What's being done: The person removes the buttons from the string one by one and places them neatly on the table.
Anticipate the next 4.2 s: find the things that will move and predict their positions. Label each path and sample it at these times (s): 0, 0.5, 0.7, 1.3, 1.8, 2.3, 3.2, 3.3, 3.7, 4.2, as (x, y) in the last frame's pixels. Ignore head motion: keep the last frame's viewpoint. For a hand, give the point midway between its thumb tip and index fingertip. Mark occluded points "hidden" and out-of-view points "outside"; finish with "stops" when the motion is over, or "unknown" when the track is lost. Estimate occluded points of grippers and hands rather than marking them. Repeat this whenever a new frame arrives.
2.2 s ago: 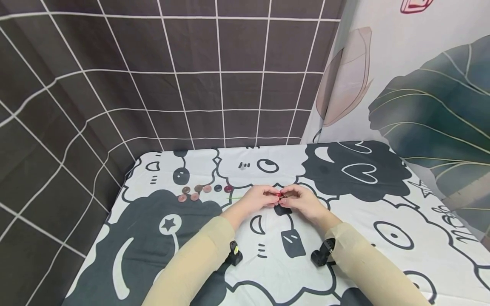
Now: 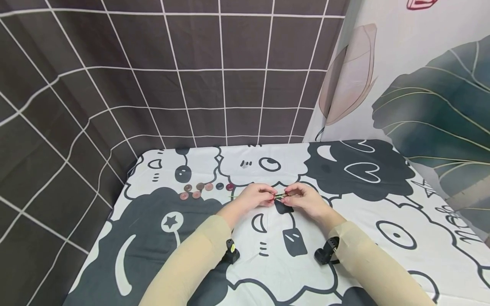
light green string: (279, 196) (277, 194) (276, 194) (271, 192) (269, 192) (268, 192) (264, 191) stops
bright red button: (273, 198) (268, 195) (267, 195) (261, 193) (256, 192) (253, 192) (246, 191) (244, 191) (240, 190) (235, 188)
left hand: (278, 195) (272, 193) (269, 193) (263, 191) (259, 190) (258, 189) (248, 189) (247, 189) (243, 187) (238, 185)

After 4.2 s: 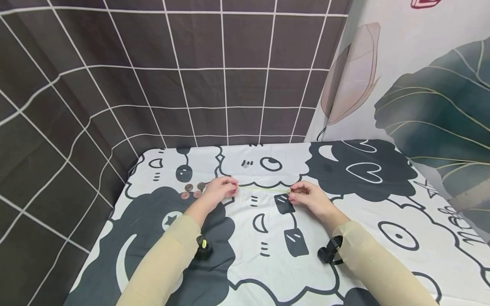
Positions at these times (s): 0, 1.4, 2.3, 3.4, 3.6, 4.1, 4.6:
bright red button: (236, 188) (225, 185) (218, 184) (210, 184) (209, 185) (206, 188) (205, 190)
left hand: (239, 185) (227, 183) (220, 182) (213, 185) (211, 187) (212, 191) (212, 194)

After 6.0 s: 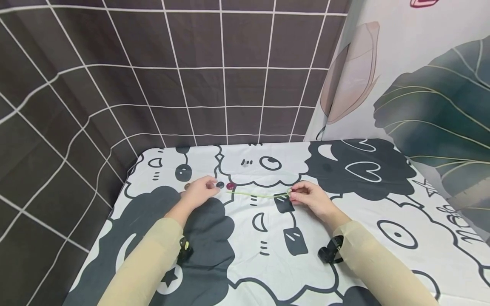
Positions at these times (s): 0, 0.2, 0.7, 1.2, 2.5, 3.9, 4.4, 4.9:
light green string: (259, 196) (259, 196) (259, 196) (259, 196) (260, 196) (265, 197) (270, 198) (277, 198)
left hand: (221, 185) (223, 185) (229, 185) (235, 185) (248, 186) (262, 187) (269, 189) (278, 191)

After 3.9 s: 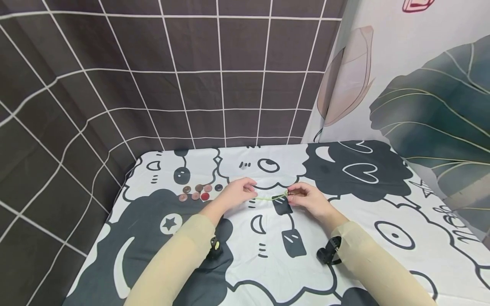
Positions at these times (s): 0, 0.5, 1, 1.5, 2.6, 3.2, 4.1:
light green string: (263, 199) (268, 200) (275, 200) (237, 196) (240, 196) (239, 196) (274, 192)
dark red button: hidden hidden hidden hidden (281, 194) (276, 193) (264, 191)
left hand: (260, 189) (267, 191) (276, 193) (281, 193) (289, 196) (283, 193) (269, 191)

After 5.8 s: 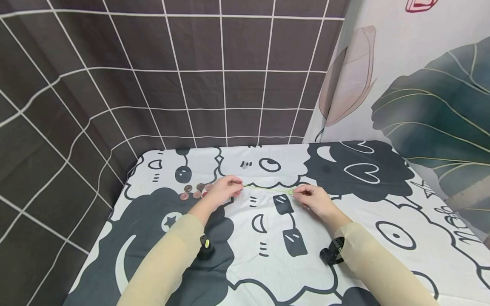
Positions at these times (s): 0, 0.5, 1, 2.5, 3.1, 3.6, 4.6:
dark red button: (242, 187) (236, 187) (231, 186) (218, 189) stops
left hand: (245, 185) (240, 185) (235, 186) (226, 190) stops

